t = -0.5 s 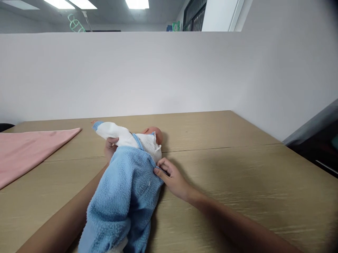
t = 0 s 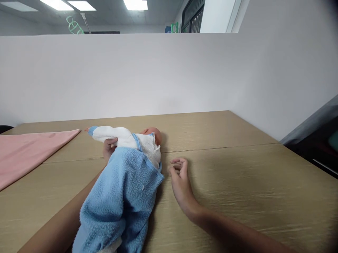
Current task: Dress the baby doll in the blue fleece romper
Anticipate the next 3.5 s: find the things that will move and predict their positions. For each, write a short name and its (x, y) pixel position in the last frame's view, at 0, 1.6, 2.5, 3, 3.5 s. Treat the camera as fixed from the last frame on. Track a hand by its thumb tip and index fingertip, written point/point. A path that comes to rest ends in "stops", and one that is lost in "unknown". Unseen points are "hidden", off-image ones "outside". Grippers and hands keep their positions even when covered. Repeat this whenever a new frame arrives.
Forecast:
baby doll in blue fleece romper: (127, 180) (128, 182) (159, 202) (180, 199) (187, 212)
left hand: (125, 143)/(115, 142) (122, 138)/(121, 139) (146, 163)/(150, 137) (155, 169)/(153, 163) (172, 178)/(166, 166)
right hand: (169, 167)/(172, 163) (161, 170)/(166, 162) (214, 152)/(186, 156) unknown

